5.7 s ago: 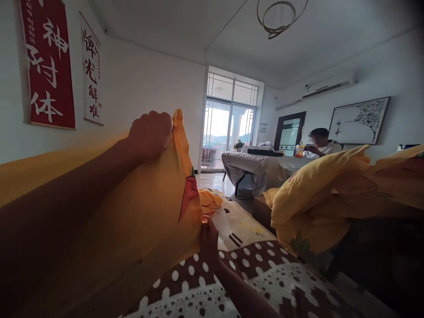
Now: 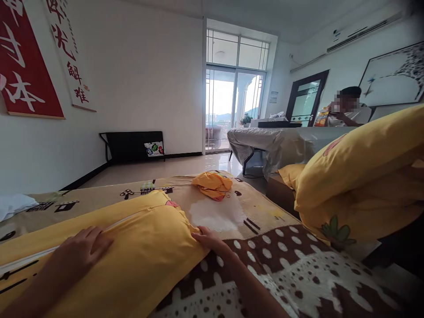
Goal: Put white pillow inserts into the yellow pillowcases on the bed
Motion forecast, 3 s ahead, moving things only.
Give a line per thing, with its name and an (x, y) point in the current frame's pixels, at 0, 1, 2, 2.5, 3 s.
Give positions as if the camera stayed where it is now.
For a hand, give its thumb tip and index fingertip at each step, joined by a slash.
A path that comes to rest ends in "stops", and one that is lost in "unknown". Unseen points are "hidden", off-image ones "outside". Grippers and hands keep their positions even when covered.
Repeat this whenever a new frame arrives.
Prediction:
pillow in yellow pillowcase: (106, 254) (113, 252) (114, 250) (118, 246) (109, 247)
left hand: (110, 238)/(104, 242) (134, 218)/(131, 226) (134, 218)/(130, 227) (134, 218)/(128, 228) (171, 267)/(176, 263)
right hand: (193, 234)/(194, 236) (202, 228)/(199, 231) (210, 245)/(206, 241) (206, 245)/(201, 244) (201, 223)/(200, 232)

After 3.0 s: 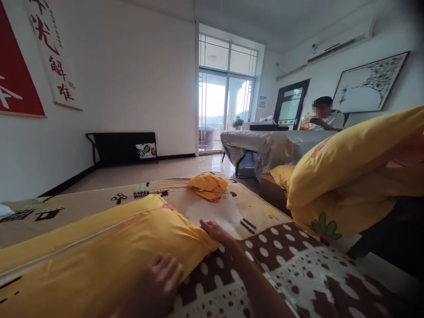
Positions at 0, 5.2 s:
pillow in yellow pillowcase: (103, 258) (43, 308)
left hand: (172, 274)/(177, 270) (143, 301)/(135, 317)
right hand: (199, 226)/(198, 235) (177, 239)/(177, 224)

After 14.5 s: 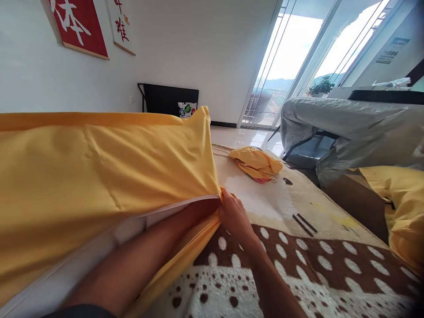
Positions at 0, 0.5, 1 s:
pillow in yellow pillowcase: (109, 199) (108, 204) (95, 201)
right hand: (224, 205)/(217, 201) (225, 208)/(219, 208) (221, 207)/(217, 210)

